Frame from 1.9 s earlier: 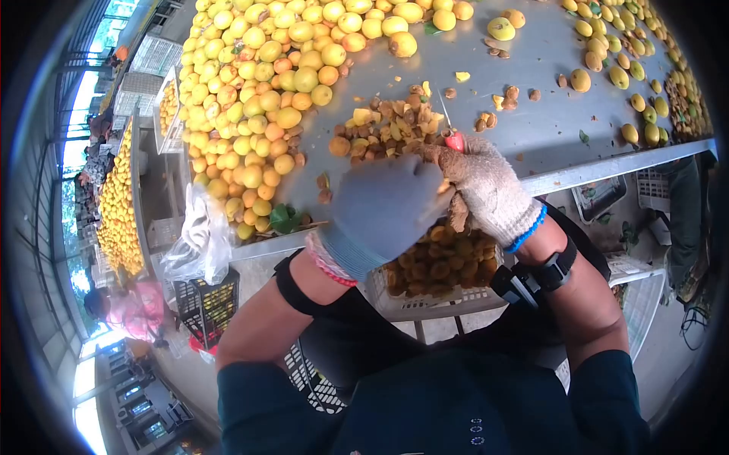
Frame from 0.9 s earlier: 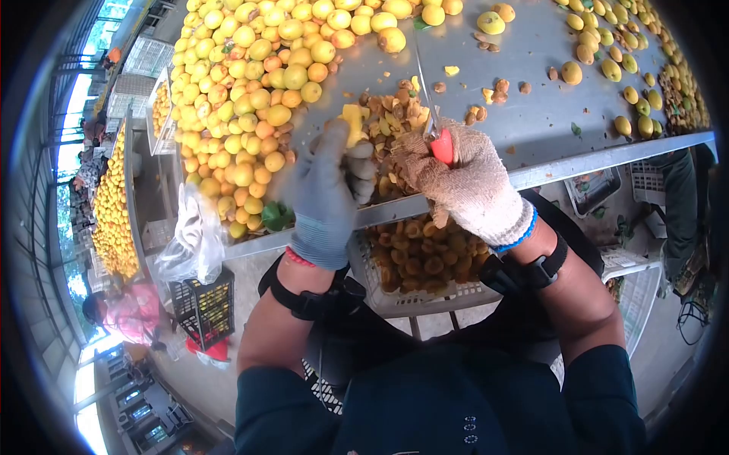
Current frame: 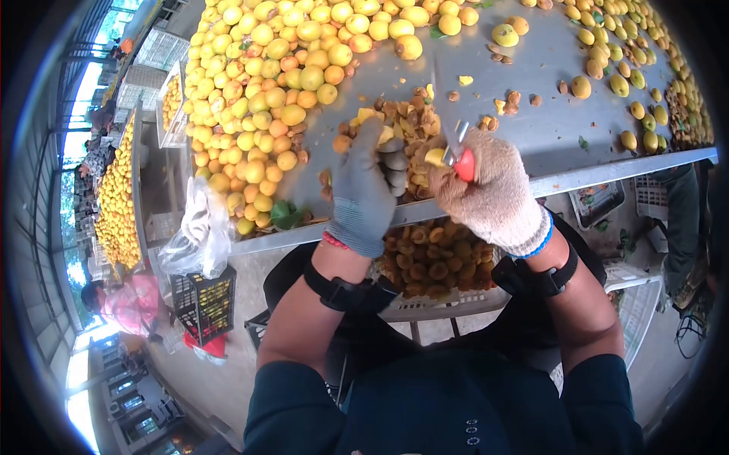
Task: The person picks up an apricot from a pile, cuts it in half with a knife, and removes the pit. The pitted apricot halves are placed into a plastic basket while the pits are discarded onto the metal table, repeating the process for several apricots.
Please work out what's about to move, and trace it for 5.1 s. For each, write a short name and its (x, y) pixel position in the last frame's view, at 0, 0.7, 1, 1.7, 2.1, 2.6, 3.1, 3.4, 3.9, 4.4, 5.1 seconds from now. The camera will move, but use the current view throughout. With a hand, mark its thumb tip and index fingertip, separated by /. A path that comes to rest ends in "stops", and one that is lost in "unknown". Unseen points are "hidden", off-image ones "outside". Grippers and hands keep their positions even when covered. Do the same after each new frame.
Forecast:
red-handled curved knife: (462, 162) (453, 161) (443, 183) (482, 158) (500, 157) (499, 154) (505, 124) (550, 123) (506, 129) (482, 147) (503, 112)
orange apricot: (342, 143) (368, 135) (385, 130) (444, 122) (458, 104) (494, 92) (542, 76) (509, 68) (512, 87) (439, 74) (403, 135)
left hand: (366, 121)/(396, 138) (348, 151)/(344, 125) (381, 147)/(386, 106) (426, 143)/(427, 92) (450, 124)/(449, 75) (480, 108)/(486, 70) (529, 89)/(515, 50) (493, 61)/(488, 54) (492, 69)/(499, 78) (415, 70)/(454, 55) (381, 124)/(416, 103)
right hand: (436, 171)/(443, 163) (433, 183)/(435, 189) (416, 199)/(413, 221) (472, 174)/(445, 201) (499, 175)/(454, 201) (495, 177)/(458, 193) (502, 134)/(491, 183) (543, 126)/(537, 185) (496, 132)/(489, 185) (470, 155)/(463, 191) (480, 133)/(445, 132)

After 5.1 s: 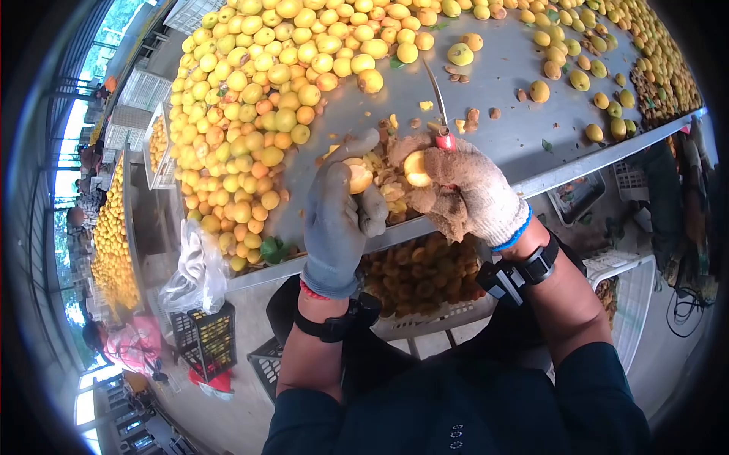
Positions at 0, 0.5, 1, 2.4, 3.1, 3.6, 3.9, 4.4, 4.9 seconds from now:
red-handled curved knife: (445, 140) (425, 147) (541, 79) (453, 120) (412, 181) (466, 101) (445, 115) (472, 81) (521, 94)
orange apricot: (358, 175) (392, 183) (417, 192) (394, 203) (381, 273) hidden hidden hidden hidden
orange apricot half: (418, 168) hidden hidden (424, 193) hidden hidden hidden hidden hidden
left hand: (339, 167)/(370, 142) (374, 169)/(397, 144) (400, 174)/(427, 166) (380, 199)/(395, 174) (376, 267)/(394, 259) (296, 262)/(295, 246) (319, 223)/(316, 212) (307, 198)/(311, 194) (309, 183)/(304, 165)
right hand: (425, 163)/(396, 166) (397, 166)/(402, 183) (519, 79)/(503, 130) (428, 132)/(429, 152) (418, 192)/(423, 181) (454, 123)/(460, 124) (445, 122)/(448, 118) (478, 90)/(477, 89) (524, 110)/(524, 105)

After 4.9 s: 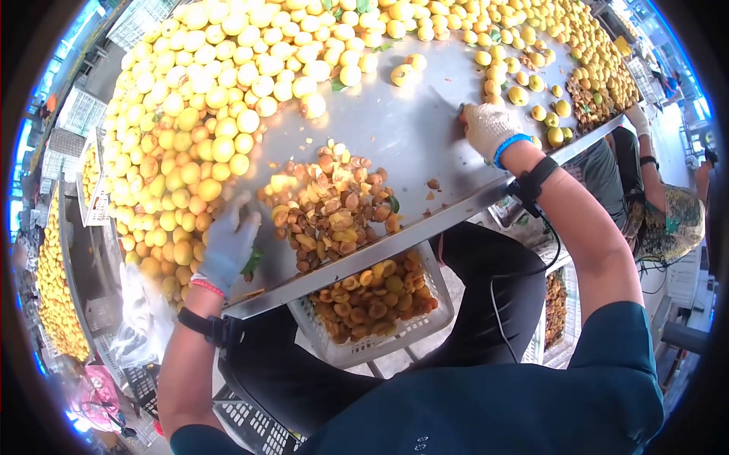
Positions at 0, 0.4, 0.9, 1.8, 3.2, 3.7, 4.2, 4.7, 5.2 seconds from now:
red-handled curved knife: (462, 114) (459, 130) (436, 147) stops
heap of apricot pits and scraps: (330, 205) (330, 205) (321, 205) (328, 213) (334, 221) (312, 197) (278, 172) (603, 250) (576, 326)
left hand: (253, 218)/(245, 198) (257, 218)/(238, 187) (328, 243)/(297, 189) (309, 242)/(296, 198) (307, 267)/(284, 205) (318, 226)/(297, 191) (288, 192)/(280, 164) (629, 288)/(627, 260) (603, 306)/(601, 271)
right hand: (467, 129)/(466, 124) (464, 143)/(470, 138) (350, 224)/(353, 206) (336, 185)/(323, 167) (379, 217)/(343, 176) (318, 240)/(301, 183) (321, 221)/(313, 177) (615, 307)/(636, 263) (600, 327)/(598, 318)

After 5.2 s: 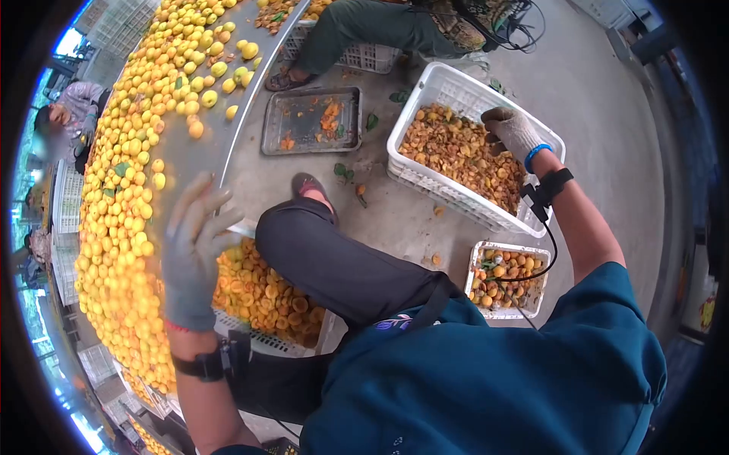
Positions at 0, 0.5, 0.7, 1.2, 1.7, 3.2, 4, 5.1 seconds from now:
handful of apricot pits and scraps: (174, 293) (174, 293) (174, 293) (181, 289) (184, 300) (194, 303) (155, 296) hidden
left hand: (206, 206)/(212, 174) (179, 348)/(174, 338) (194, 332)/(186, 321) (161, 292)/(149, 285) (169, 328)/(161, 322) (199, 319)/(183, 304) (159, 302)/(153, 288) (157, 353)/(157, 341)
right hand: (489, 125)/(482, 119) (172, 267)/(165, 254) (195, 266)/(193, 253) (165, 262)/(161, 262) (154, 280)/(153, 280) (193, 301)/(172, 298) (164, 298)/(157, 283) (225, 197)/(216, 192)

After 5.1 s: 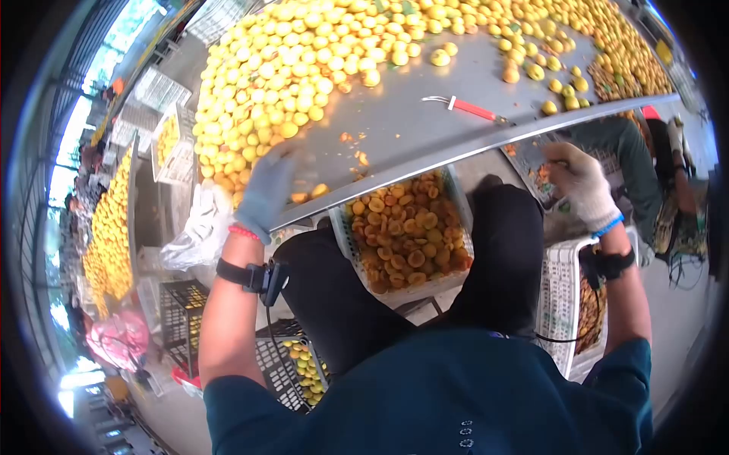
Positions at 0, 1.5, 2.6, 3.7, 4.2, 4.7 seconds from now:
bunch of whole apricots: (241, 123) (241, 123) (247, 132) (261, 156) (270, 166) (292, 147)
left hand: (304, 156)/(311, 147) (290, 192)/(307, 185) (205, 125)/(201, 130) (203, 139)/(201, 139) (236, 148)/(227, 158) (256, 125)/(256, 120)
right hand: (553, 169)/(547, 155) (620, 300)/(624, 300) (249, 97)/(240, 89) (281, 101)/(280, 98) (243, 129)/(246, 123) (277, 96)/(276, 93)

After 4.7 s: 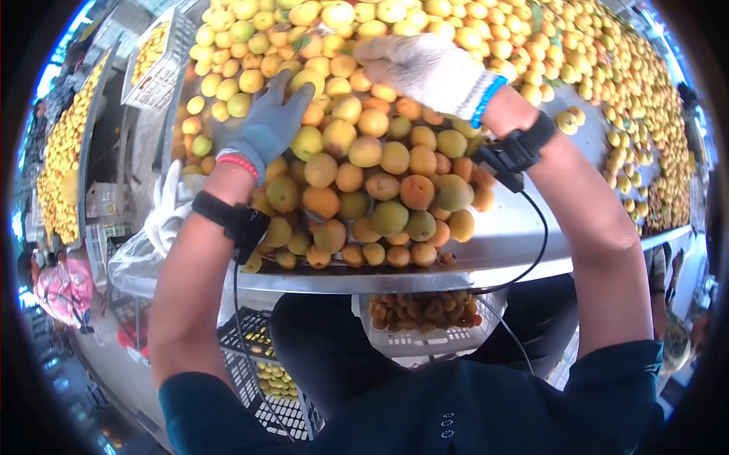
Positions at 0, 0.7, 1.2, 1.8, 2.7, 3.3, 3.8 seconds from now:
red-handled curved knife: hidden (587, 221) (627, 225) (583, 432) outside outside outside
bunch of whole apricots: (364, 171) (386, 203) stops
yellow apricot: hidden hidden (479, 189) (565, 394) (519, 447) outside outside
left hand: (298, 93)/(296, 80) (408, 235)/(398, 190) (473, 210)/(486, 159) (551, 406)/(598, 367) (506, 444)/(547, 446) outside outside
right hand: (372, 70)/(364, 57) (587, 218)/(588, 206) (603, 215)/(603, 206) (551, 419)/(550, 403) (524, 447)/(530, 435) outside/(534, 452) outside

